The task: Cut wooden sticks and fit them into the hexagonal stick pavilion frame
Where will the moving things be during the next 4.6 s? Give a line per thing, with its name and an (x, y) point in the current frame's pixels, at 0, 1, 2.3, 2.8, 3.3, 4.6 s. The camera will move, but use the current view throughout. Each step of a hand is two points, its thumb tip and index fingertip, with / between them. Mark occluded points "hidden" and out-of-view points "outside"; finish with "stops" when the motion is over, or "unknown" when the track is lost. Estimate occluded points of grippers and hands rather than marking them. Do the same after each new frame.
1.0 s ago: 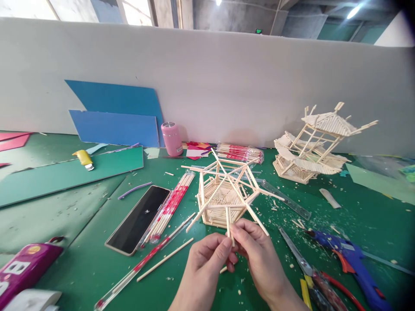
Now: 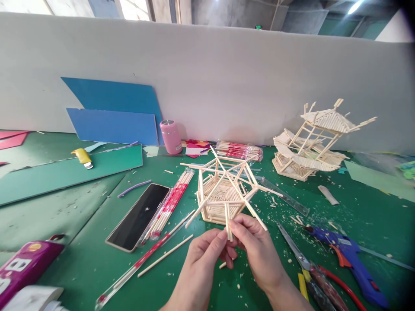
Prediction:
short wooden stick: (230, 222) (230, 223) hidden (241, 270) stops
red and yellow handled scissors: (310, 270) (310, 270) (310, 270) (314, 275) (301, 307) (277, 308)
left hand: (229, 230)/(237, 247) (232, 238)/(240, 248) outside/(270, 296) (243, 264)/(252, 278) (245, 267)/(251, 275) (242, 271)/(247, 277)
right hand: (230, 222)/(231, 240) (229, 220)/(232, 239) (287, 300)/(282, 300) outside/(333, 284) outside/(293, 284) outside/(280, 280)

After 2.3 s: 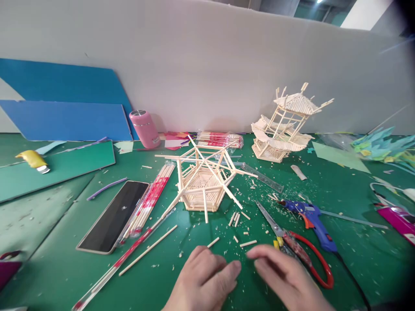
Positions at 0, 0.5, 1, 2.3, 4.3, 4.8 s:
short wooden stick: hidden (221, 249) (222, 253) (219, 251) (222, 256) (225, 278)
red and yellow handled scissors: (287, 238) (286, 241) (274, 268) (254, 274) hidden (260, 293)
left hand: (230, 282)/(246, 265) (222, 244)/(231, 254) (223, 246)/(230, 252) (220, 250)/(224, 254) (224, 261)/(226, 272) (230, 275)/(228, 287)
right hand: (262, 266)/(258, 267) (306, 270)/(301, 245) (278, 291)/(269, 252) (262, 309)/(258, 251) unknown

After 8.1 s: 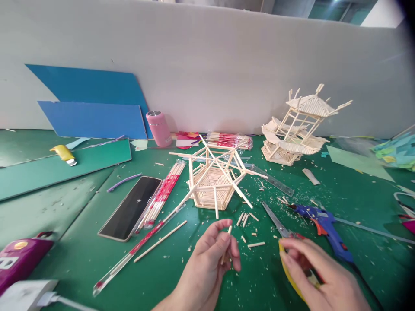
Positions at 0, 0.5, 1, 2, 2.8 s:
short wooden stick: (226, 243) (222, 237) (219, 211) (218, 203) (219, 203)
left hand: (231, 231)/(233, 224) (227, 225)/(223, 215) (210, 214)/(216, 221) (219, 209)/(227, 224) (216, 211)/(225, 226)
right hand: (284, 260)/(279, 248) (222, 241)/(218, 253) (216, 212)/(220, 226) (216, 204)/(219, 216) (217, 205)/(220, 216)

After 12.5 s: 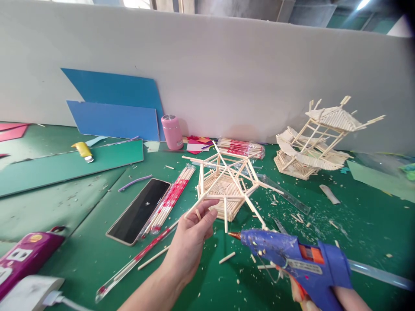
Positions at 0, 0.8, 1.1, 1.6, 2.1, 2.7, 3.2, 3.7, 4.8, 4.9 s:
short wooden stick: (198, 215) (195, 223) (196, 248) (226, 285) (238, 267) (233, 219) (230, 217) (230, 216) stops
left hand: (219, 209)/(222, 202) (209, 220)/(213, 217) (204, 238)/(213, 247) (234, 257)/(249, 273) (239, 250)/(250, 252) (216, 216)/(218, 222) (219, 206)/(222, 206) (220, 203)/(225, 199) (223, 209)/(224, 221) (224, 214)/(224, 228)

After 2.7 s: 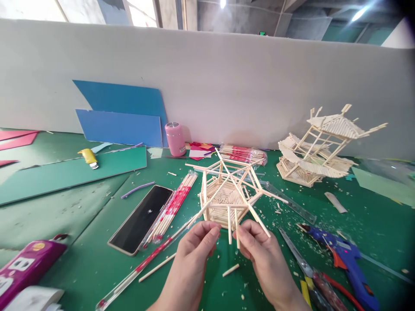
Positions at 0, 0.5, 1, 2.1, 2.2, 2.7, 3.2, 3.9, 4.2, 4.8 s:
left hand: (220, 226)/(221, 232) (223, 215)/(226, 216) (224, 212)/(229, 208) (227, 219)/(228, 232) (228, 224)/(228, 239) (231, 230)/(231, 244) (231, 230)/(230, 244) (230, 230)/(231, 244) (234, 231)/(233, 244) (220, 218)/(224, 224)
right hand: (239, 228)/(240, 245) (235, 225)/(236, 238) (234, 224)/(234, 237) (232, 222)/(230, 237) (233, 222)/(231, 239) (233, 223)/(231, 235) (232, 223)/(230, 234) (234, 223)/(231, 237) (229, 222)/(229, 235) (226, 219)/(229, 235)

